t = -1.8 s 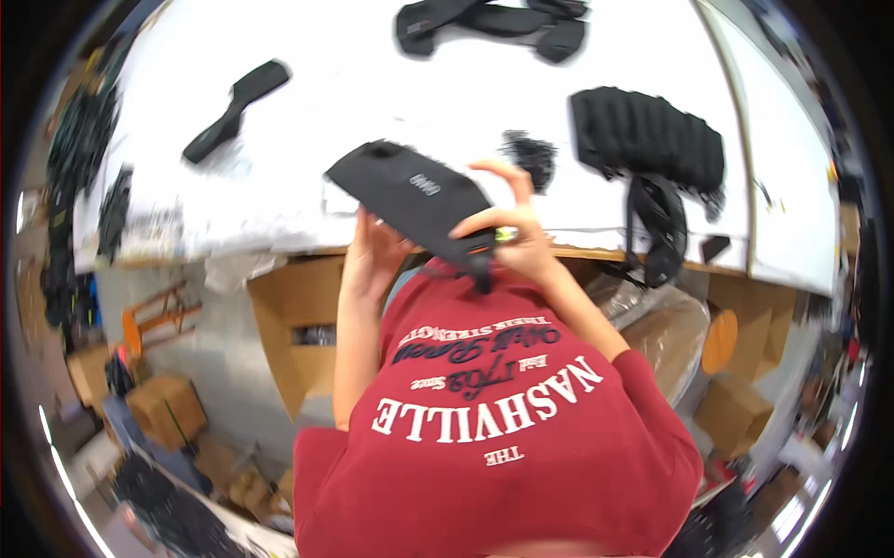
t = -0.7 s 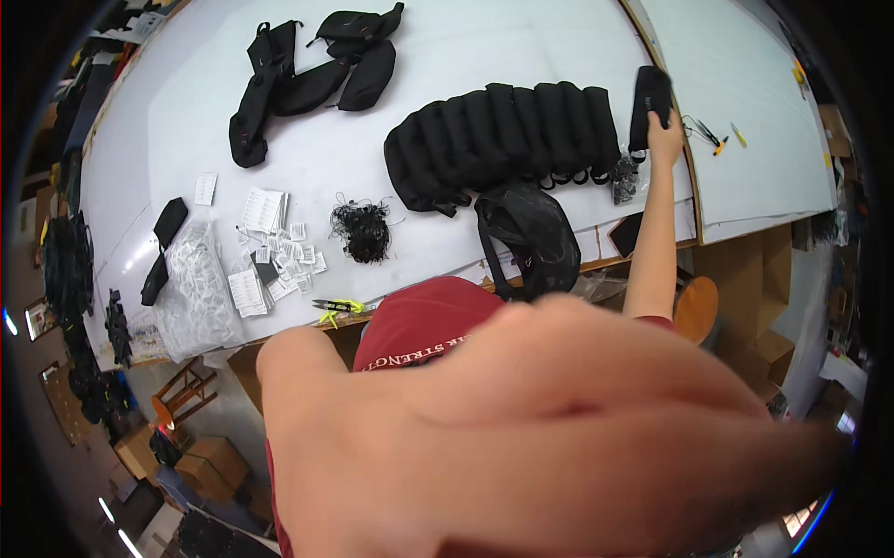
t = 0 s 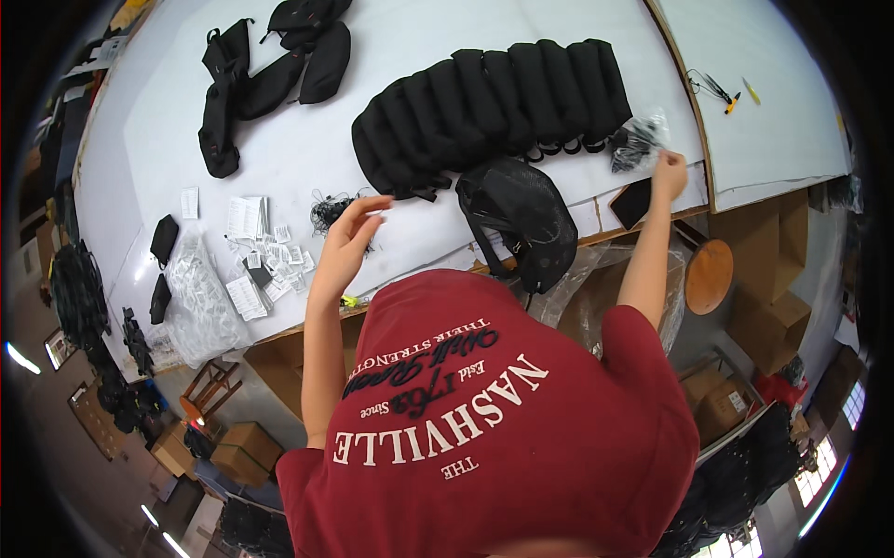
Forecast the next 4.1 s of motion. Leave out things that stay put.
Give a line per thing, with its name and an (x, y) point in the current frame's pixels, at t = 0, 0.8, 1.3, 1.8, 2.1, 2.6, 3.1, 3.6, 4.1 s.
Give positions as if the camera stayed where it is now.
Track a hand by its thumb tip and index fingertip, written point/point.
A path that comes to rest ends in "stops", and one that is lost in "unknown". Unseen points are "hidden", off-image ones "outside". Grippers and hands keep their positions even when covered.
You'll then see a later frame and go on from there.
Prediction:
yellow-handled thread snips: (351, 300) (351, 300) (351, 300) (335, 288) stops
black hang tag: hidden hidden hidden hidden hidden (240, 286) (258, 309) (270, 335) (270, 274)
left hand: (380, 222)/(389, 203) (309, 254)/(296, 250) (298, 271)/(286, 273) (277, 278)/(240, 279) (272, 282)/(237, 279) (259, 295)/(230, 285) (265, 308)/(260, 304) (253, 310)/(267, 316) (252, 249)/(259, 249)
right hand: (655, 149)/(660, 153) (420, 221)/(411, 213) (367, 267)/(365, 262) (353, 292)/(352, 278) (333, 226)/(339, 222) (330, 215)/(328, 213) (264, 303)/(268, 300) (268, 319)/(271, 314) (271, 288)/(280, 285)

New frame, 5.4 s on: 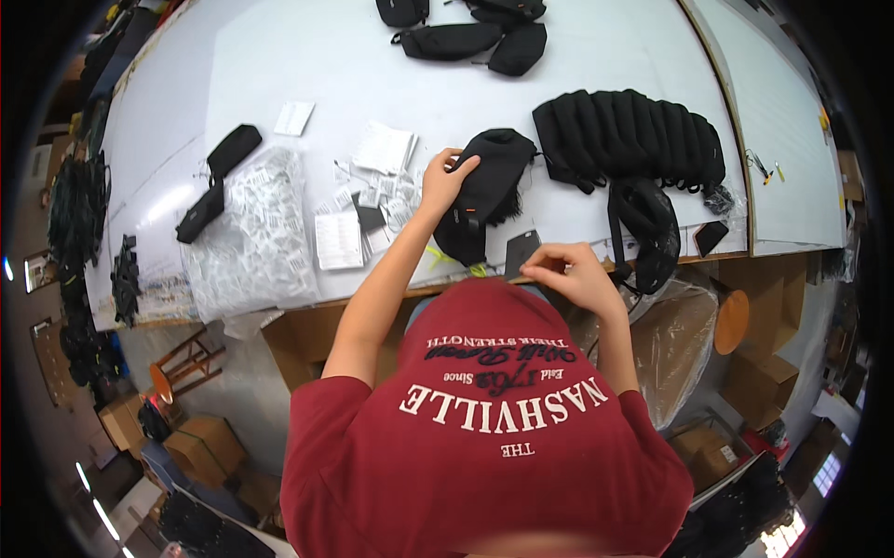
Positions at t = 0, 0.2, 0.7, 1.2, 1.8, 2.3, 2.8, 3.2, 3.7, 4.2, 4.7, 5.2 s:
black hang tag: (521, 252) (542, 259) (526, 236) (540, 231) (549, 238) (559, 247) (565, 273) (565, 276) (562, 283) (599, 288) (626, 140) (590, 228)
black zip pouch: (486, 179) (490, 184) (499, 189) (500, 191) (523, 199) (551, 210) (555, 260) (556, 262) (552, 264) (518, 252) (580, 195) (581, 258)
black zip pouch: (506, 145) (523, 170) stops
black zip pouch: (458, 234) (467, 231) (467, 215) stops
left hand: (476, 162)/(465, 158) (456, 199)/(446, 193) (502, 231)/(497, 229) (500, 252)/(510, 240) (520, 241)/(517, 235) (542, 245)/(540, 246) (564, 255)/(562, 252) (561, 261)/(558, 260) (559, 270)/(555, 270) (573, 267)/(572, 263) (577, 258)/(583, 230) (557, 262)/(562, 249)
right hand: (528, 271)/(531, 273) (542, 266)/(545, 264) (531, 237)/(532, 232) (543, 232)/(543, 230) (537, 248)/(535, 241) (568, 257)/(565, 250) (581, 248)/(578, 236) (582, 251)/(581, 240) (575, 262)/(575, 251) (547, 251)/(537, 240) (573, 210)/(578, 211) (608, 238)/(608, 234)

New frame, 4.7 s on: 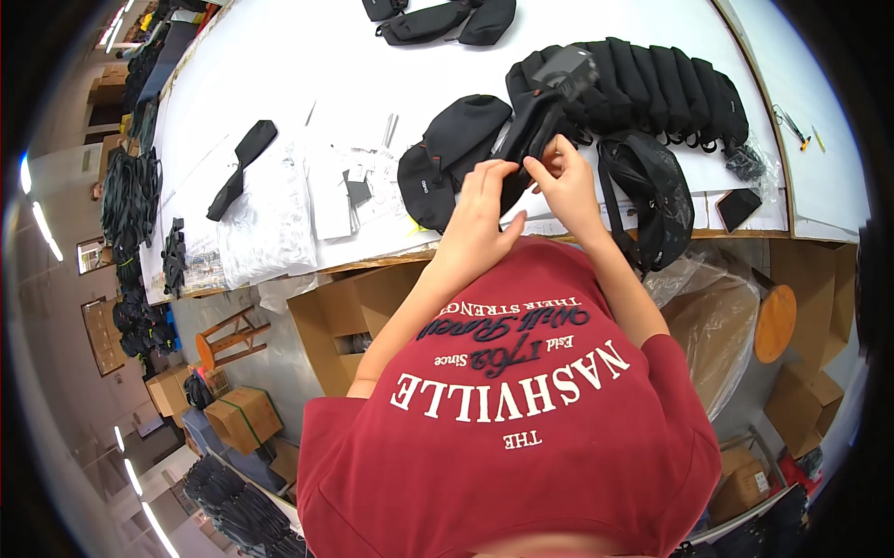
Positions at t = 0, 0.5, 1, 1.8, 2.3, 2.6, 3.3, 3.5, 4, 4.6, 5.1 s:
black hang tag: (566, 73) (529, 173) (553, 193) (582, 219) (624, 109) (604, 124) (602, 136) (592, 136) (517, 188) hidden hidden
black zip pouch: (524, 142) (524, 208) (504, 228) (477, 244) (516, 231) (514, 225) (509, 215) (510, 213) (539, 217) (527, 194) (499, 205)
left hand: (523, 210)/(524, 177) (503, 217)/(504, 201) (492, 233)/(505, 220) (473, 242)/(479, 228) (485, 241)/(476, 230) (489, 238)/(479, 227) (484, 229)/(475, 217) (484, 221)/(480, 208) (519, 218)/(522, 204) (406, 206)/(385, 209) (389, 181)/(379, 186)
right hand: (525, 162)/(535, 162) (544, 179)/(552, 177) (538, 233)/(545, 227) (573, 233)/(573, 233) (626, 108)/(602, 110) (613, 115)/(597, 128) (620, 127)/(608, 136) (603, 122)/(595, 135) (533, 194)/(544, 197) (556, 210)/(571, 207) (530, 221)/(542, 216)

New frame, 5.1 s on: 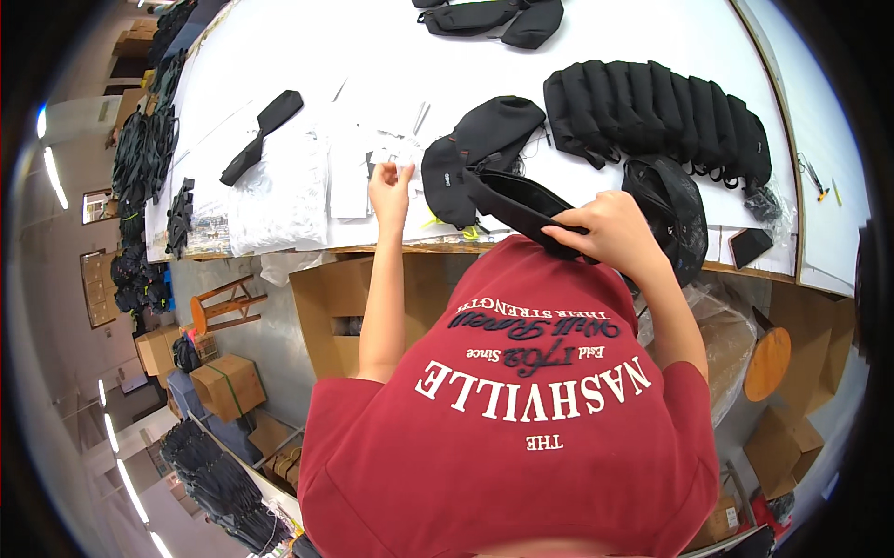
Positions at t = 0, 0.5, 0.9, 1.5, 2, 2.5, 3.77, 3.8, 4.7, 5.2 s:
black zip pouch: (525, 209) (512, 173) (489, 132) (527, 192) (519, 194) (524, 211) (541, 169) (544, 172) (555, 206) (774, 125)
left hand: (413, 167)/(402, 171) (469, 166)/(434, 137) (474, 142)/(481, 131) (517, 196)/(534, 163) (511, 156)/(521, 146) (524, 110)/(541, 117) (473, 100)/(488, 85) (473, 115)/(488, 90) (501, 201)/(504, 189) (448, 203)/(427, 185)
right hand: (554, 230)/(566, 226) (539, 206)/(550, 201) (535, 157)/(542, 174) (551, 129)/(552, 110) (551, 130)/(556, 122) (558, 132)/(562, 127) (589, 193)/(584, 167) (604, 189)/(593, 166) (600, 226)/(595, 199) (774, 159)/(785, 151)

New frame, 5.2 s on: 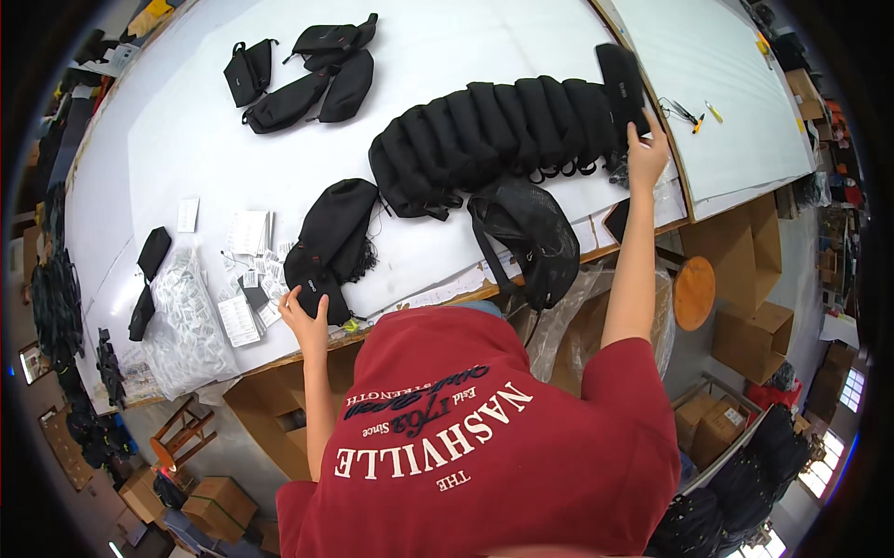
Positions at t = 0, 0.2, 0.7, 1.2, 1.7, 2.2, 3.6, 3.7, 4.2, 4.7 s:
black zip pouch: (622, 92) (615, 114) (604, 127) stops
black zip pouch: (316, 283) (307, 269) (300, 299) stops
black hang tag: hidden hidden hidden hidden hidden hidden (251, 302) (252, 301) (359, 300) (382, 306)
left hand: (323, 296)/(300, 286) (342, 291)/(337, 285) (381, 248)/(372, 240) (369, 222)/(366, 219) (351, 263)/(353, 256) (281, 284)/(263, 286) (251, 304)/(245, 302) (254, 305)/(248, 303) (353, 293)/(342, 270) (376, 298)/(373, 278)
right hand: (631, 123)/(643, 109) (608, 145)/(612, 120) (547, 165)/(550, 139) (478, 232)/(473, 212) (359, 272)/(358, 268) (396, 256)/(396, 260) (411, 279)/(411, 285) (408, 282)/(410, 288) (379, 287)/(389, 287) (387, 283)/(398, 280)

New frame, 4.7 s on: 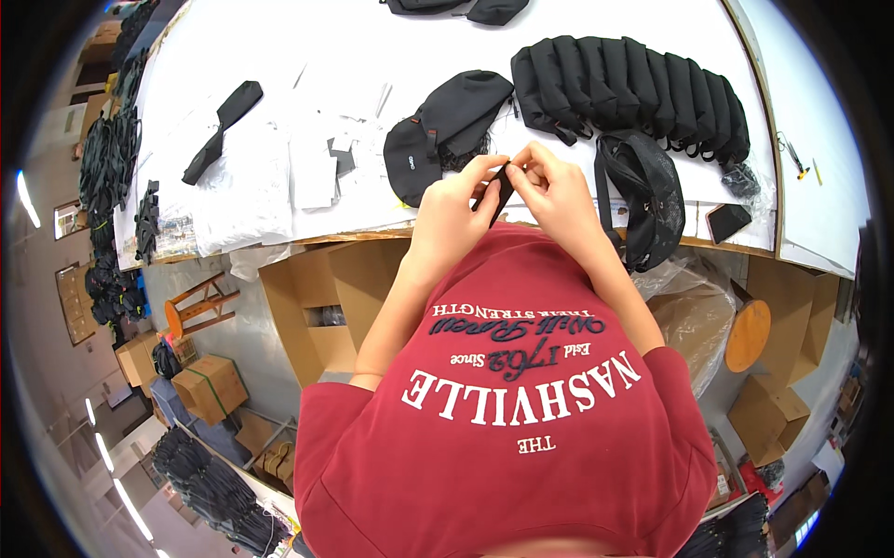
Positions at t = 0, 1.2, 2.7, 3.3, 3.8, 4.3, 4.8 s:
black zip pouch: (467, 109) (468, 143) (501, 192) (501, 191) (502, 196) (487, 182) (486, 184)
black hang tag: (497, 193) (527, 198) (520, 163) (520, 163) (518, 161) (533, 143) (559, 218)
left hand: (495, 182)/(499, 160) (476, 167)/(484, 160) (505, 182)/(500, 178) (504, 180)/(498, 176) (505, 180)/(500, 177) (509, 171)/(506, 167) (475, 175)/(494, 140)
right hand: (512, 170)/(522, 173) (509, 174)/(504, 174) (522, 167)/(523, 173) (523, 165)/(519, 171) (518, 169)/(516, 172) (536, 189)/(535, 155) (512, 157)/(501, 146)

